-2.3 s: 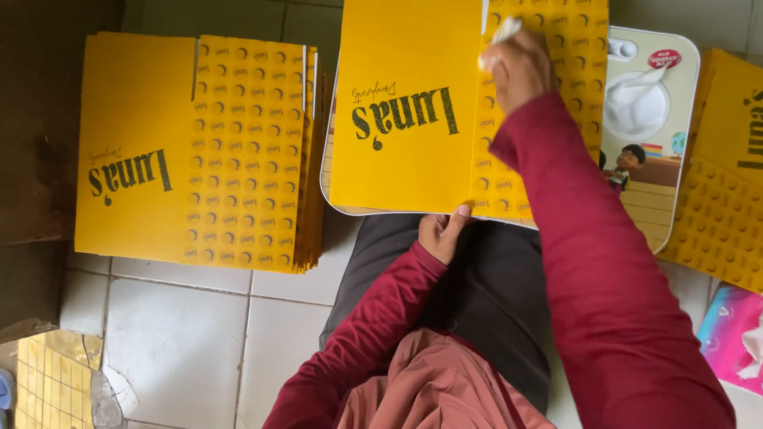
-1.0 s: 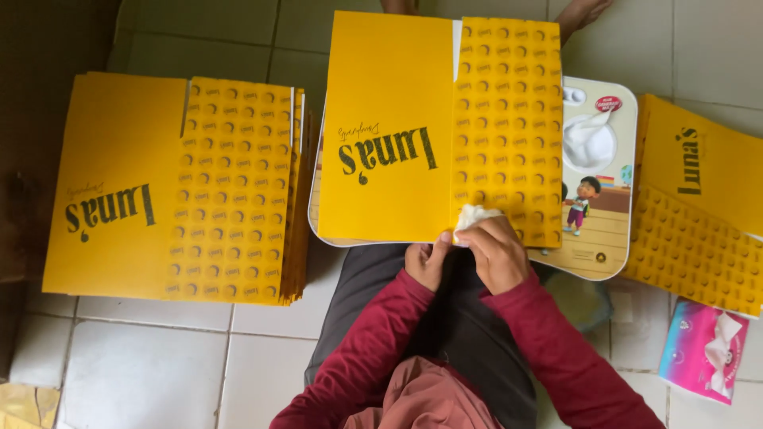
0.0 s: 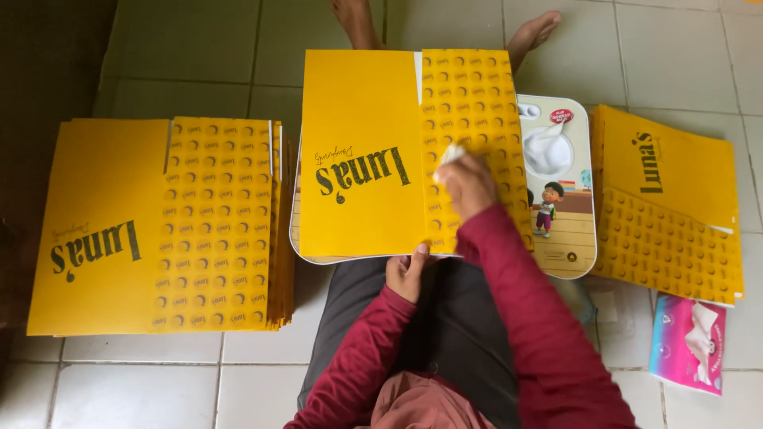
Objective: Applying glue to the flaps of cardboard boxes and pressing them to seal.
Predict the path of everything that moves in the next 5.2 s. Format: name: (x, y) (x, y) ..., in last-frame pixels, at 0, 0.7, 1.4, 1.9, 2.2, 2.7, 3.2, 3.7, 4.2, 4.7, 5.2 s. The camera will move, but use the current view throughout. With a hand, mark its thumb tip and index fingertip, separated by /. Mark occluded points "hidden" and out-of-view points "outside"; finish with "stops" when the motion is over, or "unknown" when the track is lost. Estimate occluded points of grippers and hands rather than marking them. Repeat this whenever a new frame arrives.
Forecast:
yellow Luna's cardboard box: (412, 153) (414, 155) (410, 156) (396, 187) (261, 214) (180, 245) (163, 234) stops
yellow Luna's cardboard box: (668, 205) (668, 205) (668, 205) (668, 205) (668, 205) (668, 205) (668, 205) (668, 205) (674, 232) (551, 148) (405, 173)
crumpled white tissue: (451, 158) (540, 144) (548, 153) stops
left hand: (431, 239)/(436, 264) (425, 240)/(434, 250) (408, 286)/(416, 282) (293, 269)/(271, 249) (112, 326)/(90, 300) (89, 313)/(58, 314) (121, 276)/(84, 261) (592, 311)/(599, 292) (642, 268)/(606, 249) (475, 247)/(470, 224) (390, 300)/(399, 293)
right hand: (450, 180)/(442, 176) (544, 164)/(534, 163) (574, 177)/(568, 170) (509, 250)/(527, 221) (406, 282)/(419, 251) (267, 326)/(252, 309) (309, 347)/(288, 332) (612, 273)/(638, 250) (658, 306)/(664, 290) (642, 314)/(622, 303) (489, 280)/(496, 256)

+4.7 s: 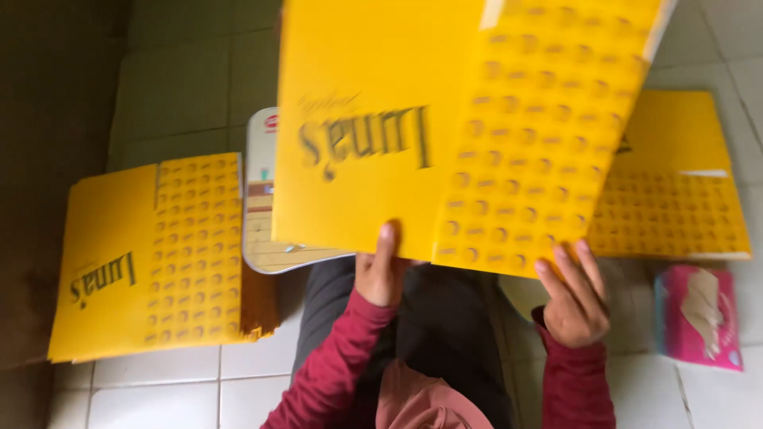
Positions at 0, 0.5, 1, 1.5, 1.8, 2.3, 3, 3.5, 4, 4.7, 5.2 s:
yellow Luna's cardboard box: (459, 125) (348, 171) (342, 162) (348, 160) (352, 160) (354, 160) (350, 159) (352, 159) (354, 159) (352, 161) (346, 165)
small blue-tipped glue brush: hidden hidden hidden hidden hidden (612, 299) (548, 273) (555, 267) (543, 274) (550, 285) (565, 266)
left hand: (391, 224)/(391, 205) (342, 288)/(354, 283) (324, 253)/(335, 254) (341, 243)/(356, 243) (341, 247)/(356, 243) (343, 243)/(359, 238) (341, 241)/(357, 240) (342, 243)/(357, 240) (343, 242)/(358, 240) (334, 243)/(350, 242) (346, 249)/(354, 237)
right hand: (559, 271)/(537, 262) (424, 258)/(425, 234) (421, 254)/(422, 238) (596, 316)/(606, 309) (593, 331)/(605, 318) (625, 293)/(627, 294) (541, 265)/(541, 262) (553, 268)/(555, 264) (536, 268)/(537, 266) (538, 276)/(539, 272) (583, 263)/(587, 264)

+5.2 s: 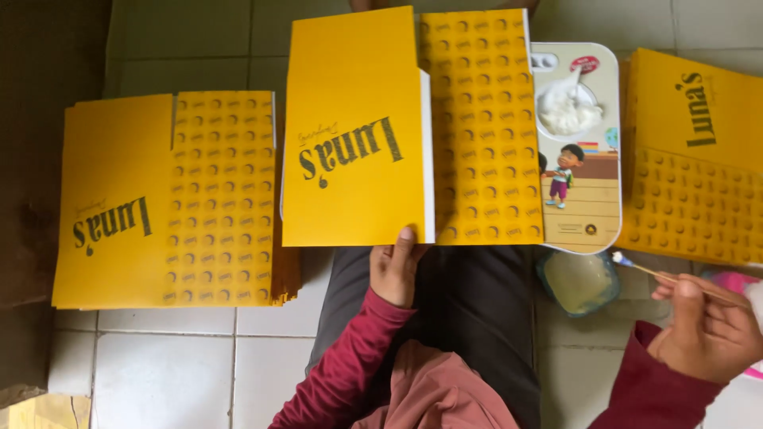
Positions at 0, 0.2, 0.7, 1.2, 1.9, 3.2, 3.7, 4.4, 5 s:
yellow Luna's cardboard box: (412, 129) (404, 126) stops
small blue-tipped glue brush: (650, 272) (519, 245) (452, 208) (443, 242) (448, 225) (445, 217) (439, 229) (446, 187) (453, 172)
left hand: (408, 227)/(414, 213) (410, 229)/(420, 229) (409, 225)/(414, 217) (407, 225)/(416, 219) stops
right hand: (675, 273)/(676, 273) (561, 243)/(560, 243) (472, 205)/(471, 201) (461, 238)/(459, 236) (466, 223)/(460, 220) (459, 212)/(448, 210) (449, 227)/(438, 224) (457, 180)/(445, 177) (473, 160)/(465, 162)

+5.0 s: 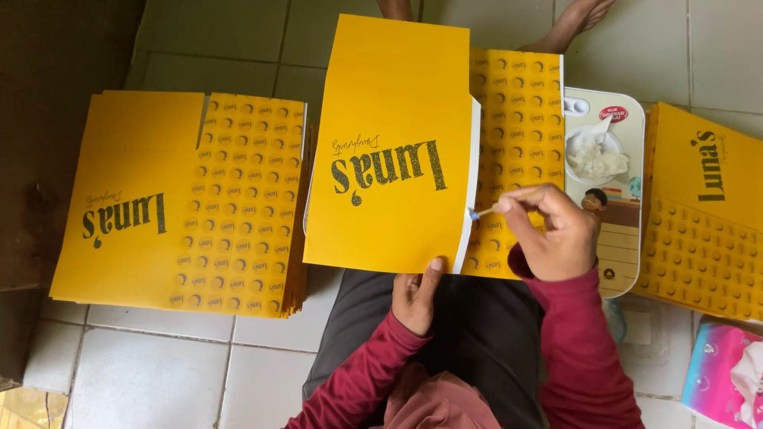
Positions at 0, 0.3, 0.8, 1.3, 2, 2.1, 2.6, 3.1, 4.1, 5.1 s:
small blue-tipped glue brush: (491, 210) (491, 208) (489, 221) (498, 169) (490, 144) (488, 166) (486, 131) (484, 156) (478, 129) (481, 104)
right hand: (512, 200)/(505, 202) (510, 197)/(507, 201) (508, 210)/(505, 210) (518, 162)/(516, 162) (508, 134)/(504, 136) (504, 154)/(499, 154) (499, 117)/(498, 123) (497, 138)/(498, 145) (490, 112)/(489, 115) (491, 89)/(494, 98)

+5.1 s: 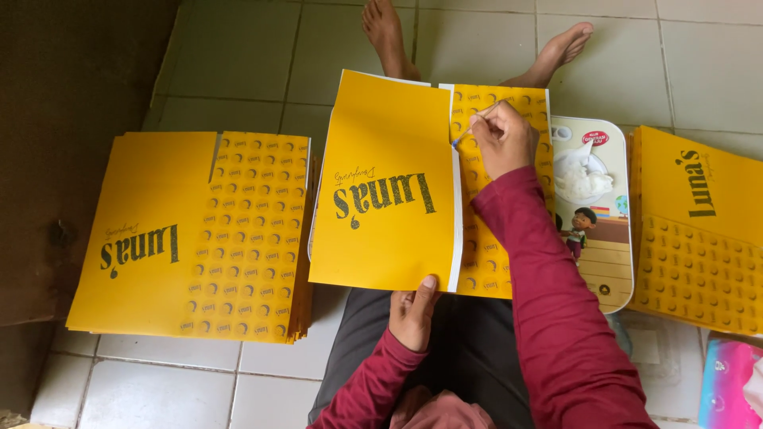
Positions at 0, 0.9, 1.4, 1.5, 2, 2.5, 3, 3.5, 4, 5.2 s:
small blue-tipped glue brush: (467, 132) (471, 194) (472, 159) (470, 164) (476, 159) (470, 180) (466, 230) (475, 237) (461, 286) (461, 292)
left hand: (430, 278)/(437, 267) (430, 277)/(426, 301) (430, 278)/(434, 285) (430, 278)/(427, 300) (430, 281)/(432, 266) (429, 280)/(431, 263) (430, 275)/(430, 253) (430, 274)/(429, 251) (432, 274)/(432, 252) (424, 267)/(431, 278)
right hand: (475, 118)/(478, 126) (476, 176)/(480, 184) (482, 148)/(480, 153) (480, 153)/(478, 156) (491, 144)/(488, 151) (480, 164)/(474, 167) (473, 222)/(466, 221) (488, 236)/(476, 231) (466, 285)/(453, 285) (467, 311)/(474, 313)

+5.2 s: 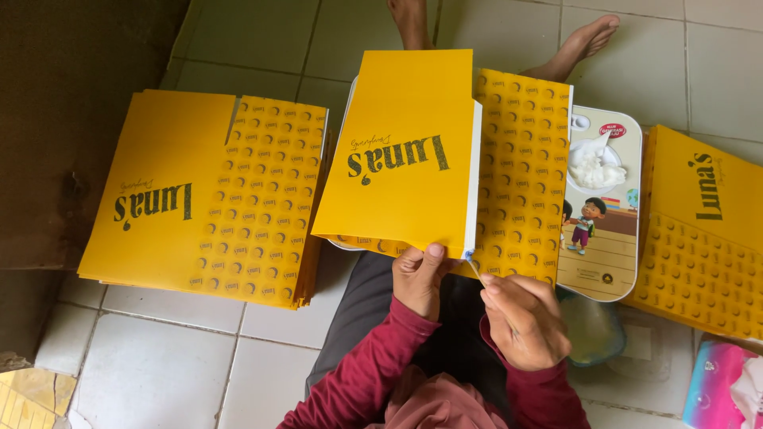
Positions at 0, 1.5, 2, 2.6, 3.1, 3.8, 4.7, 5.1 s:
yellow Luna's cardboard box: (448, 164) (466, 164) (462, 160) (458, 151) (463, 153) (466, 153) (463, 155) (461, 159)
small blue-tipped glue brush: (477, 269) hidden (628, 365) stops
left hand: (439, 245)/(444, 257) (448, 254)/(441, 230) (431, 251)/(432, 236) (434, 250)/(427, 227) (440, 248)/(436, 229) (446, 246)/(445, 229) (453, 252)/(448, 238) (452, 254)/(446, 238)
right hand: (482, 287)/(491, 287) (687, 389)/(699, 395) (658, 380)/(680, 380) (482, 271)/(477, 258) (514, 268)/(530, 243) (498, 262)/(529, 239) (490, 264)/(523, 243) (480, 272)/(466, 275)

